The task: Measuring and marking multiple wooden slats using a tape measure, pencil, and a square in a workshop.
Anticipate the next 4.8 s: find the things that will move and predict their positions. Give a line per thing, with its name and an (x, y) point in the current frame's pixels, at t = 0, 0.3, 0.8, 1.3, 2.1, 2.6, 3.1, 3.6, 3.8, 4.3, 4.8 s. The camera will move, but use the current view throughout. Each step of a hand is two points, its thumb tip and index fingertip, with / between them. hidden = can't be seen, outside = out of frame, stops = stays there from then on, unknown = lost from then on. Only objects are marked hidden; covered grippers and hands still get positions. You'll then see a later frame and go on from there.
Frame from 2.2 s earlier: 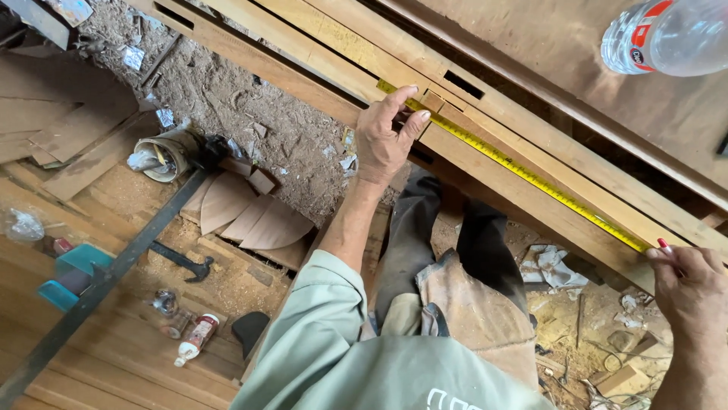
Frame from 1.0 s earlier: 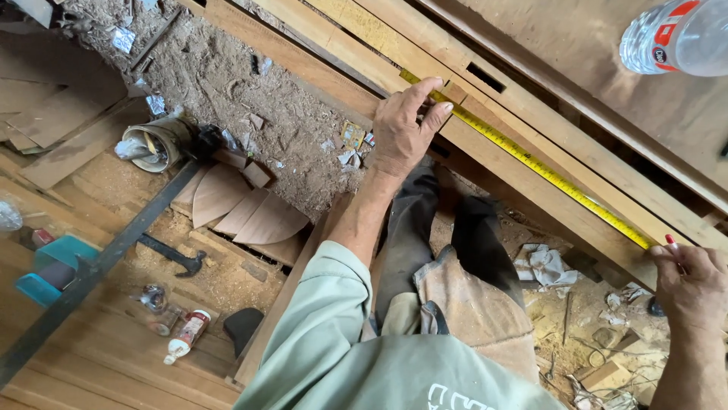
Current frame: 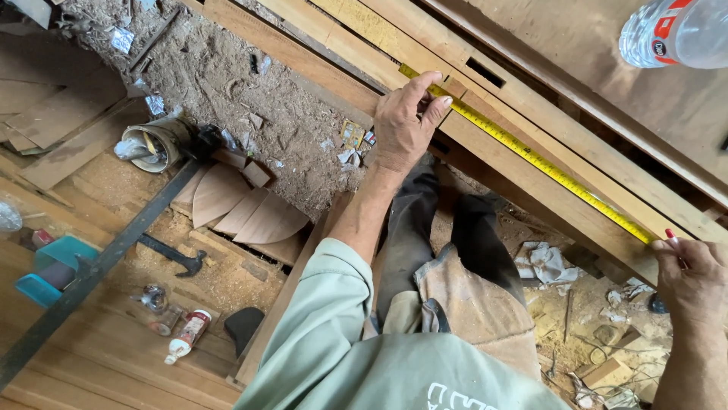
yellow tape measure blade: (598, 205) (597, 204) (607, 209) (605, 208) (624, 222) (639, 234) (643, 245) (648, 248) (655, 253) (660, 256) (665, 259)
pen with red cap: (677, 247) (675, 245) (669, 242) (670, 242) (714, 280) outside outside outside outside outside outside
left hand: (446, 104)/(436, 75) (445, 102)/(436, 74) (451, 98)/(445, 81) (449, 99)/(447, 81) (477, 104)/(455, 66) (472, 96)/(441, 62) (544, 167)/(524, 155) outside/(721, 285) (724, 296)/(716, 286) outside/(720, 291) outside/(721, 291)
right hand: (658, 241)/(670, 244) (658, 238)/(669, 241) (651, 239)/(663, 244) (653, 239)/(664, 243) (704, 277)/(713, 283) outside (727, 298)/outside (721, 296)/outside (727, 298)/outside outside outside

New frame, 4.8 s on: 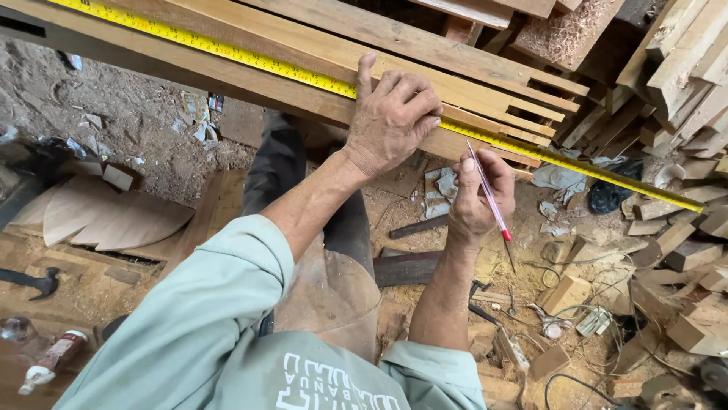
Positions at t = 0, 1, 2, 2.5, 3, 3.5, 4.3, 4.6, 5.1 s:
thin tapered wooden slat: (256, 43) (256, 43) (256, 43) (256, 43) (256, 43) (256, 43) (265, 49) (273, 47) (273, 47)

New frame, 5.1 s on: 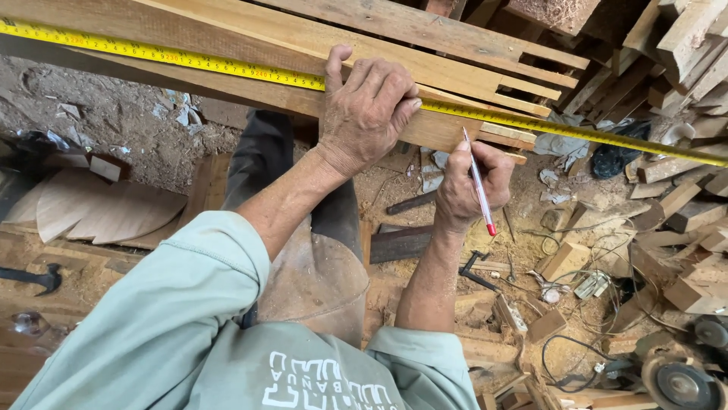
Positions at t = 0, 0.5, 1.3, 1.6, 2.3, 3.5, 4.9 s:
yellow tape measure blade: (316, 83) (316, 82) (322, 84) (329, 96) (314, 73) (105, 28) (93, 21)
pen with red cap: (479, 182) (480, 183) (480, 184) (489, 202) (450, 225) (286, 61) (299, 61)
thin tapered wooden slat: (233, 33) (238, 34) (241, 29) (243, 41) (239, 6) outside outside
left hand: (421, 99)/(407, 96) (420, 95)/(407, 94) (427, 102)/(409, 97) (430, 108)/(410, 103) (428, 107)/(415, 93) outside outside
right hand: (469, 147)/(473, 150) (468, 148)/(471, 152) (468, 148)/(471, 152) (477, 165)/(480, 171) (446, 216)/(444, 218) (270, 62)/(276, 70) (286, 61)/(291, 65)

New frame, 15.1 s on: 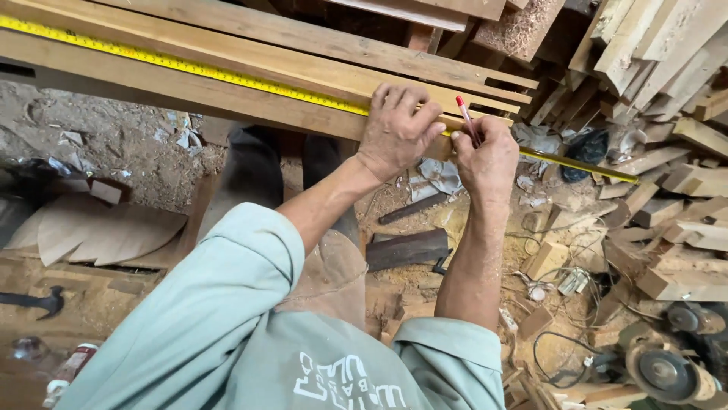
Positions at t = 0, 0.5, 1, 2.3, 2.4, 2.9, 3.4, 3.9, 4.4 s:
yellow tape measure blade: (313, 99) (338, 107) (345, 109) (354, 111) stops
pen with red cap: (468, 120) (470, 130) (482, 191) (464, 180) stops
thin tapered wooden slat: (233, 60) (233, 60) (233, 60) (233, 60) (233, 60) (233, 60) (262, 75) (263, 76) (257, 77)
right hand: (457, 136)/(466, 131) (468, 132)/(477, 125) (484, 176)/(460, 162) (452, 153)/(456, 155) stops

